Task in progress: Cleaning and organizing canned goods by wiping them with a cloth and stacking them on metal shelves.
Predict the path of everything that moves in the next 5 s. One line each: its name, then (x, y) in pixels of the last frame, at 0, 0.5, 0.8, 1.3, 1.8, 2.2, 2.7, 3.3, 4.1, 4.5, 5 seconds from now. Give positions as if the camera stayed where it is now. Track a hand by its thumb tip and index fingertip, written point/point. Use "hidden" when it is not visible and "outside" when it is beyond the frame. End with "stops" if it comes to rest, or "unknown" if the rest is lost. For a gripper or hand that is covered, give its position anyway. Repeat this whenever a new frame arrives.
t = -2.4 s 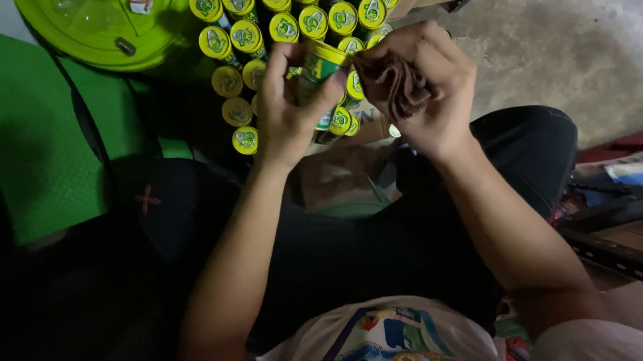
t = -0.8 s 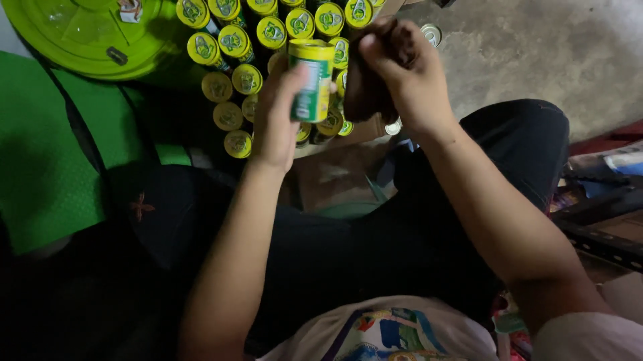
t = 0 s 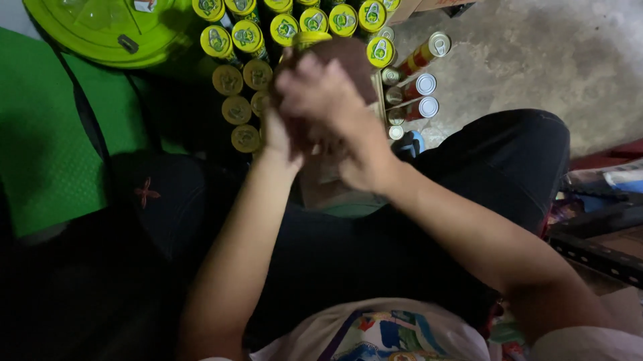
brown cloth: (337, 70) (335, 66) (344, 73) (343, 75) (366, 72) (392, 74) (386, 79) (374, 86) (377, 95) (392, 76) (405, 81)
green and yellow Mega sardines can: (309, 60) (309, 60) (321, 77) (315, 75) (323, 81) (316, 48) (322, 63) (318, 60) (323, 63) (332, 67) (316, 54)
left hand: (282, 68)/(315, 62) (269, 46)/(315, 32) (300, 65)/(331, 55) (282, 56)/(318, 50) (286, 58)/(318, 48) (289, 48)/(317, 34) (317, 68)/(324, 56) (309, 67)/(319, 58) (317, 70)/(319, 64) (324, 72)/(334, 64) (332, 73)/(299, 31)
right hand: (314, 121)/(302, 81) (309, 130)/(296, 92) (336, 85)/(331, 50) (332, 94)/(330, 57) (388, 85)/(360, 40) (397, 55)/(393, 34) (368, 68)/(383, 53) (356, 75)/(374, 69) (355, 97)/(371, 83) (369, 75)/(383, 59) (391, 69)/(393, 55)

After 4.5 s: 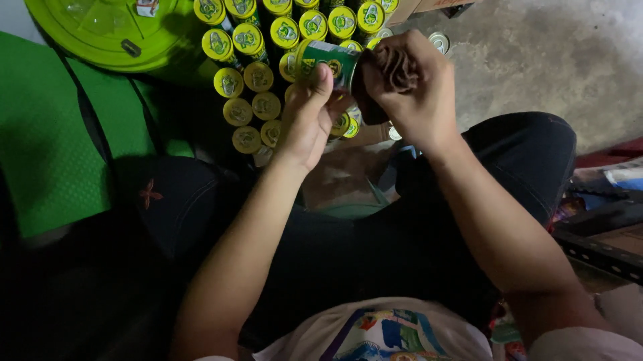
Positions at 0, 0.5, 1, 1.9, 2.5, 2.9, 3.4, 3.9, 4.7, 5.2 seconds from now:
brown cloth: (390, 74) (403, 79) (392, 85) (383, 83) (385, 95) (387, 87) (411, 98) (383, 102) (392, 96) (387, 97)
green and yellow Mega sardines can: (330, 66) (313, 54) (327, 68) (336, 74) (334, 79) (336, 80) (331, 63) (329, 60) (349, 61) (341, 62)
left hand: (322, 71)/(332, 63) (330, 72)/(296, 30) (338, 82)/(325, 44) (327, 97)/(341, 49) (326, 100)/(347, 51) (321, 101)/(351, 52) (345, 86)/(321, 36) (350, 86)/(312, 31) (337, 87)/(331, 35) (330, 81)/(324, 29)
right hand: (367, 74)/(381, 57) (388, 67)/(391, 53) (367, 80)/(378, 63) (376, 90)/(371, 65) (373, 100)/(377, 73) (361, 84)/(379, 73) (414, 49)/(417, 77) (355, 96)/(354, 55) (363, 91)/(364, 43) (360, 91)/(361, 65)

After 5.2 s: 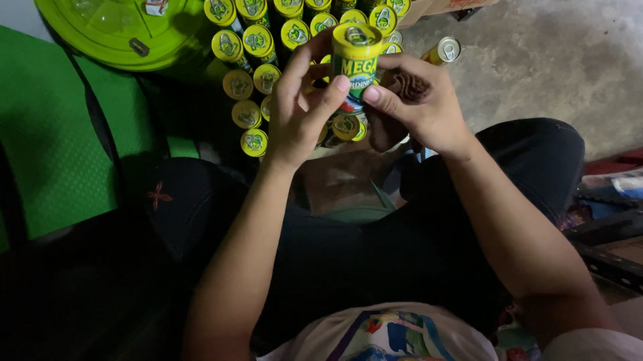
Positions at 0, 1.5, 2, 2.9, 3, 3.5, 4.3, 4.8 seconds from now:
brown cloth: (398, 100) hidden outside outside outside (400, 108) (417, 121) (438, 34)
green and yellow Mega sardines can: hidden hidden hidden hidden hidden hidden (329, 95) (357, 69)

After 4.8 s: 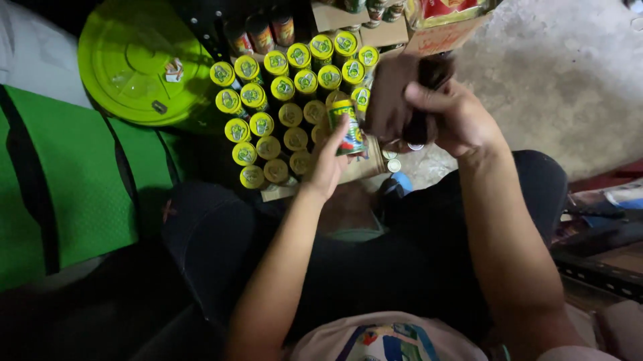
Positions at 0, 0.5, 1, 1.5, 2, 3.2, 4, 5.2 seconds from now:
brown cloth: (404, 98) (333, 141) (327, 161) (328, 140) (344, 117) (322, 162) (324, 171) (347, 168)
green and yellow Mega sardines can: (345, 127) (340, 120) (335, 111) (338, 119) (340, 126) (329, 117) (325, 120) (330, 125)
left hand: (341, 121)/(354, 116) (330, 143)/(342, 142) (312, 114)/(349, 123) (326, 123)/(340, 110) (324, 119)/(338, 102) (316, 115)/(339, 112) (300, 120)/(330, 113) (314, 112)/(335, 110)
right hand: (414, 91)/(406, 86) (326, 196)/(300, 144) (329, 172)/(311, 140) (337, 137)/(330, 91) (344, 116)/(340, 76) (328, 165)/(315, 137) (338, 178)/(316, 151) (349, 171)/(336, 145)

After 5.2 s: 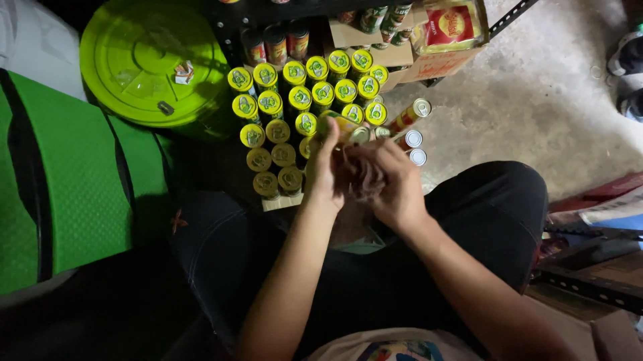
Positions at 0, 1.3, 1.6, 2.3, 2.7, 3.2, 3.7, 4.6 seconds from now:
brown cloth: (362, 175) (394, 148) (400, 135) (406, 140) (404, 132) (366, 131) (360, 126) (370, 189)
green and yellow Mega sardines can: (344, 132) (353, 141) (351, 135) (327, 122) (333, 122) (305, 118) (318, 125) outside
left hand: (330, 119)/(348, 119) (377, 153)/(368, 123) (371, 147)/(357, 115) (351, 136)/(326, 109) (316, 115)/(329, 109) (284, 110)/(301, 103) (288, 108)/(322, 98) outside
right hand: (362, 179)/(354, 152) (378, 149)/(378, 133) (386, 140)/(380, 112) (373, 149)/(357, 124) (387, 115)/(386, 111) (362, 124)/(357, 103) (358, 133)/(351, 120) (421, 0)/outside

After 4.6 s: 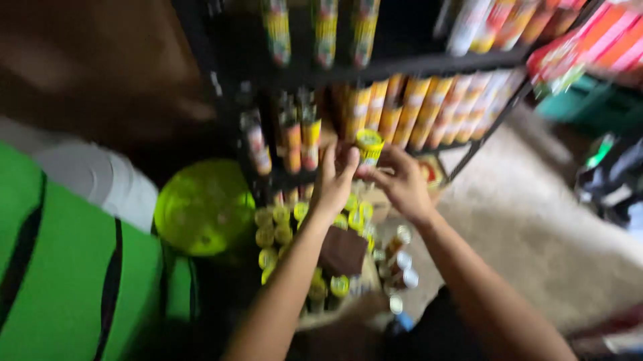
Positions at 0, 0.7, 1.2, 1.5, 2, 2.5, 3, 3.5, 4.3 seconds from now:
green and yellow Mega sardines can: (367, 151) outside outside outside stops
stack of three Mega sardines cans: (276, 25) (276, 25) (276, 25) (276, 25) outside (249, 11) (214, 2) (207, 3) (210, 13)
left hand: (353, 151)/(348, 141) (367, 36)/outside (332, 87)/(329, 55) (297, 85)/(280, 55) (279, 109)/(262, 55) (304, 113)/(244, 65) (298, 134)/(276, 90) (284, 131)/(274, 107) (287, 133)/(276, 118)
right hand: (363, 169)/(367, 151) outside outside (382, 27)/(393, 14) (292, 73)/(305, 52) (253, 66)/(270, 48) (227, 52)/(240, 41) (220, 55)/(229, 36) (224, 66)/(230, 43)

